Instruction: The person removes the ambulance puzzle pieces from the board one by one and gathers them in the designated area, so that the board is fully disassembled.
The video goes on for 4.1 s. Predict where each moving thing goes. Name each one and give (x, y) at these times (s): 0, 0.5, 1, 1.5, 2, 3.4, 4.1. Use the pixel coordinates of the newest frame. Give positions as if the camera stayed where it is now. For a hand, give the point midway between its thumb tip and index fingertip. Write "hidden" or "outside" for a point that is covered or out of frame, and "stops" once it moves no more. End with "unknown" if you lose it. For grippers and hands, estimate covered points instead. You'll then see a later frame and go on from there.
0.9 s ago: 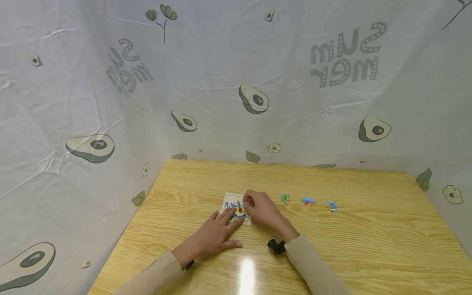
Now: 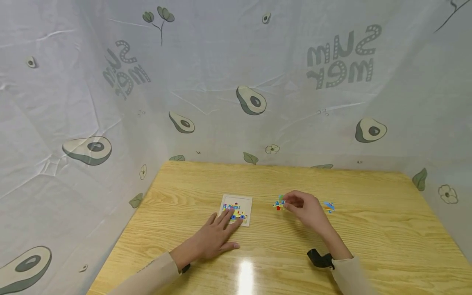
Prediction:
yellow puzzle piece with red cross: (280, 206) (309, 208) (325, 216) (331, 224) stops
right hand: (288, 203) (318, 206) (334, 214) (340, 220) (343, 219) (341, 220) (310, 199)

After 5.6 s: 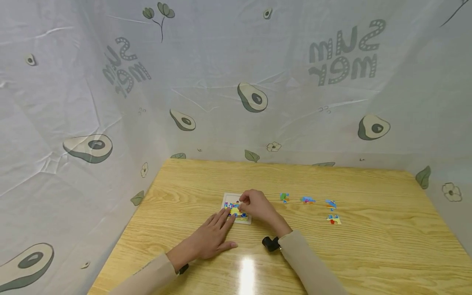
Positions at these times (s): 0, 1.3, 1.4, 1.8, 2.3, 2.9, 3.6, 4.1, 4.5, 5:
yellow puzzle piece with blue window and red siren: (236, 207) (237, 207) (237, 207) (236, 207) (236, 207) (236, 207) (234, 207) (236, 207) (247, 201) (272, 207)
right hand: (244, 206) (241, 208) (241, 208) (241, 208) (241, 207) (242, 205) (241, 202) (244, 202) (254, 198) (279, 204)

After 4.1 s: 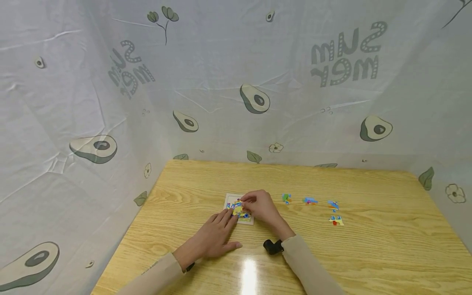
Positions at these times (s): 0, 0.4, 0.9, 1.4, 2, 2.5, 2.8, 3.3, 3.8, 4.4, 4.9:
yellow puzzle piece with blue window and red siren: (238, 207) (249, 202) (274, 207) (300, 213) (310, 214) stops
right hand: (246, 203) (256, 199) (281, 204) (307, 210) (318, 212) (319, 212) (319, 212) (319, 210) (317, 210) (317, 213) (316, 209)

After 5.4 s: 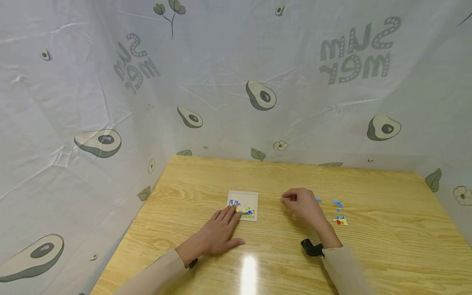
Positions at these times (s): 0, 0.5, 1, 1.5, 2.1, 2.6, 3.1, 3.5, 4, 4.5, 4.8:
right hand: (286, 200) (257, 203) (247, 204) (241, 205) (240, 206) (241, 206) stops

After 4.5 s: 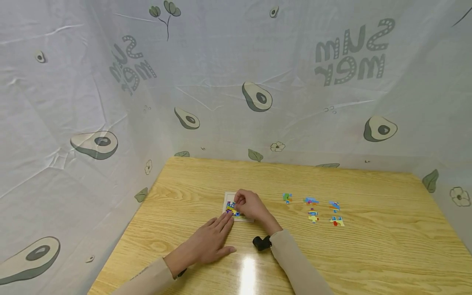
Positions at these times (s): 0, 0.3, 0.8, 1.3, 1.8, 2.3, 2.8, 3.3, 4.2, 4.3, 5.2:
puzzle piece with blue ambulance windshield: (232, 206) (231, 205) (238, 201) (257, 204) (276, 208) (288, 211) (289, 211) (289, 211) (287, 211) (287, 211) (294, 212)
right hand: (240, 206) (240, 205) (247, 201) (265, 202) (284, 206) (296, 209) (296, 209) (297, 209) (294, 210) (294, 211) (262, 208)

